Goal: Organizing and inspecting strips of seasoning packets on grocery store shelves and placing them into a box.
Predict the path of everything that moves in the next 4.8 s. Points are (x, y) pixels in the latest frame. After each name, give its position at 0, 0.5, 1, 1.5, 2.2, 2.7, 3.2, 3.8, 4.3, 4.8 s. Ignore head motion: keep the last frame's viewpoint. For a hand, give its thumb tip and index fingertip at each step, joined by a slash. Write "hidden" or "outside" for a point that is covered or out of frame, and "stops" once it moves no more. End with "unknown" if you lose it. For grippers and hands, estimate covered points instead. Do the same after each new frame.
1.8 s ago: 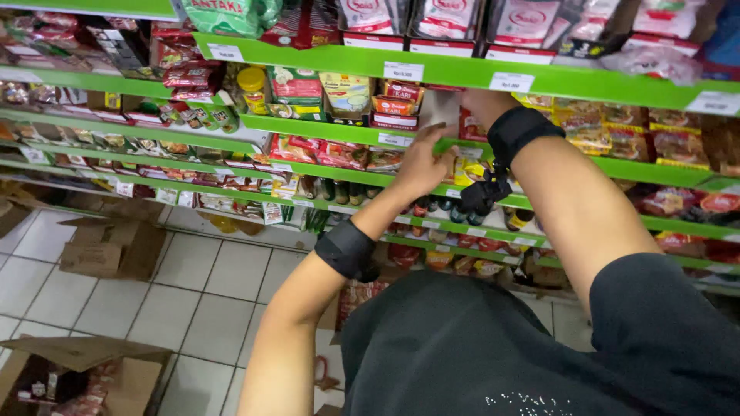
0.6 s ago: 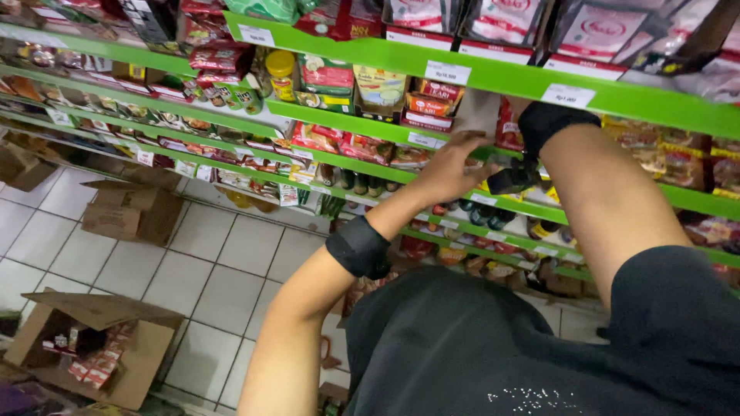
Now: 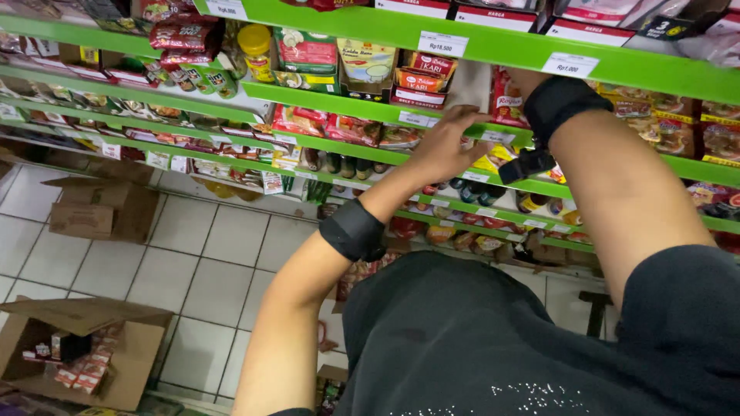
strip of red Royco seasoning packets: hidden hidden hidden hidden hidden hidden hidden (387, 264) (386, 291) (386, 284)
left hand: (492, 145)/(489, 116) (493, 153)/(491, 120) (492, 152)/(489, 124) (485, 140)/(486, 114) (490, 153)/(486, 128) (467, 201)/(462, 172) (396, 230)/(393, 227) (379, 266)/(373, 261) (386, 286)/(393, 277) (373, 285)/(380, 279)
right hand: (464, 72)/(459, 48) (458, 58)/(462, 47) (459, 77)/(459, 60) (472, 78)/(474, 62) (486, 75)/(495, 70) (504, 180)/(507, 185) (459, 270)/(463, 264) (396, 291)/(403, 284) (390, 298)/(391, 297) (387, 308)/(392, 304)

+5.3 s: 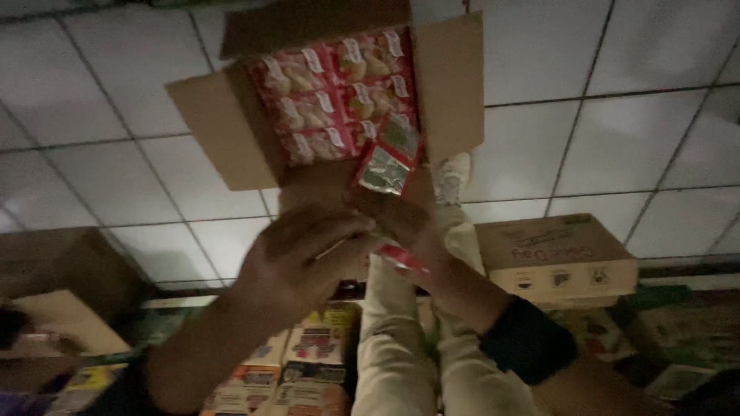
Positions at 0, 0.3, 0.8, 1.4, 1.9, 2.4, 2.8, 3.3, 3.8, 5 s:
strip of red Royco seasoning packets: (386, 179) (439, 277) (642, 387) hidden hidden hidden hidden hidden hidden hidden
left hand: (359, 262)/(366, 235) (399, 280)/(383, 218) unknown
right hand: (360, 232)/(357, 196) (403, 285)/(391, 255) outside/(541, 323) unknown

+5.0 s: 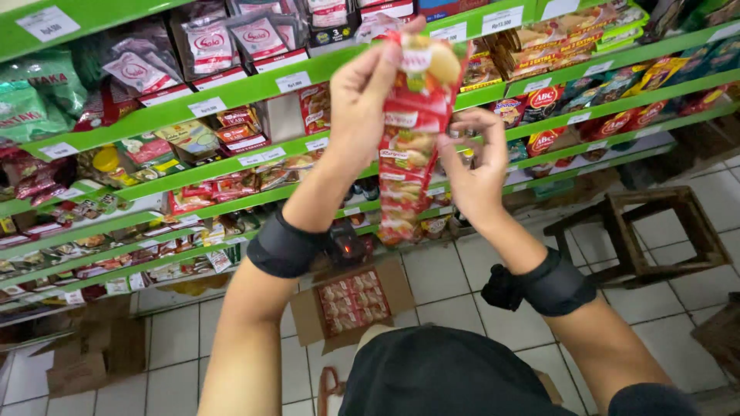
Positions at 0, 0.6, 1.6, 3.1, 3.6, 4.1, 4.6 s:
strip of red Royco seasoning packets: (413, 133) (424, 138) (447, 183) (411, 142) (425, 206) (418, 218) (398, 197)
left hand: (393, 51)/(413, 31) (402, 94)/(422, 81) (436, 150)/(437, 144) (413, 122)/(402, 100) (425, 199)/(420, 181) (398, 237)/(401, 230) (383, 226)/(374, 215)
right hand: (443, 141)/(448, 121) (442, 143)/(458, 127) (466, 150)/(475, 147) (429, 234)/(435, 252) (470, 172)/(437, 178) (465, 171)/(431, 176) (436, 150)/(396, 140)

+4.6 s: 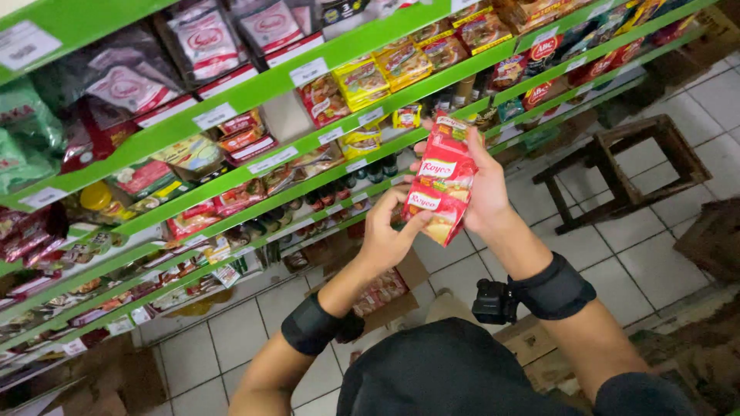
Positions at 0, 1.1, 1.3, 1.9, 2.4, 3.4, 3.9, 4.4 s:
strip of red Royco seasoning packets: (441, 183) (388, 205) (361, 210) (384, 198) (383, 205) (318, 124) (306, 107) (299, 125)
left hand: (428, 214)/(415, 205) (367, 194)/(375, 180) (338, 190)/(345, 170) (379, 184)/(360, 164) (367, 192)/(332, 165) (326, 154)/(303, 141) (331, 156)/(305, 137) (332, 149)/(308, 133)
right hand: (478, 127)/(428, 123) (447, 176)/(389, 171) (425, 204)/(442, 205) (406, 160)/(367, 166) (385, 173)/(362, 180) (322, 105)/(317, 99) (306, 82)/(303, 78) (298, 93)/(293, 105)

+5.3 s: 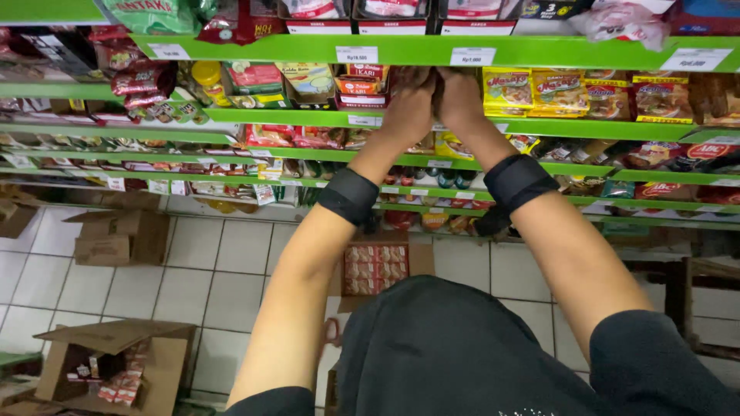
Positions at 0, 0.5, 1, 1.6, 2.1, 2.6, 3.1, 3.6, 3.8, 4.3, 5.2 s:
strip of red Royco seasoning packets: (412, 81) (411, 72) (409, 82) (430, 89) hidden hidden hidden hidden hidden hidden hidden
large folded sheet of red seasoning packets: (376, 268) (376, 268) (376, 268) (376, 268) (376, 268) (376, 268) (376, 268) (376, 268) (372, 287) stops
left hand: (426, 103)/(433, 70) (419, 104)/(421, 98) (410, 134)/(412, 102) (374, 206)/(365, 181) (371, 306)/(366, 293) (378, 320)/(379, 309) (374, 319)/(377, 308) (374, 324)/(376, 310) (375, 322)/(375, 311) (387, 294)/(382, 297) (386, 292)/(384, 289)
right hand: (434, 82)/(433, 62) (435, 90)/(434, 61) (419, 108)/(419, 89) (424, 198)/(430, 177) (413, 313)/(417, 302) (393, 318)/(393, 300) (392, 308)/(403, 303) (390, 300)/(399, 305) (391, 307)/(399, 306) (387, 301)/(391, 299) (397, 304)/(398, 302)

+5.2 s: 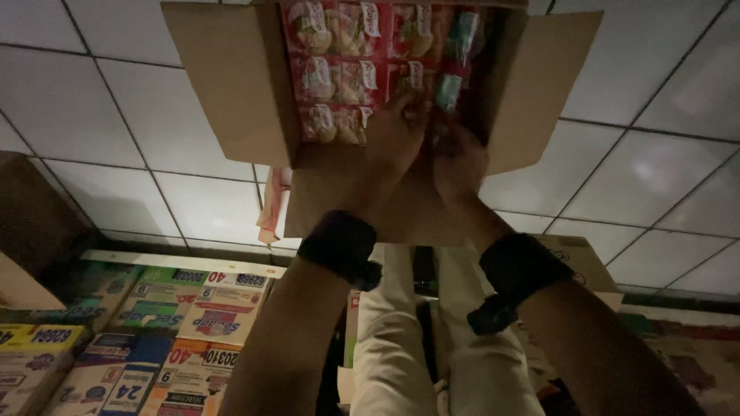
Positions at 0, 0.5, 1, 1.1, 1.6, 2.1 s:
large folded sheet of red seasoning packets: (382, 74) (391, 77) (369, 84) (350, 83) (312, 98) (389, 71)
left hand: (421, 110)/(415, 94) (332, 123)/(326, 118) (281, 136)/(276, 138) (260, 145)/(255, 146) (178, 188)/(181, 197) (367, 154)/(354, 147)
right hand: (442, 137)/(443, 125) (453, 137)/(460, 123) (453, 132)/(453, 125) (451, 133)/(452, 127) (443, 128)/(462, 97) (436, 112)/(452, 99)

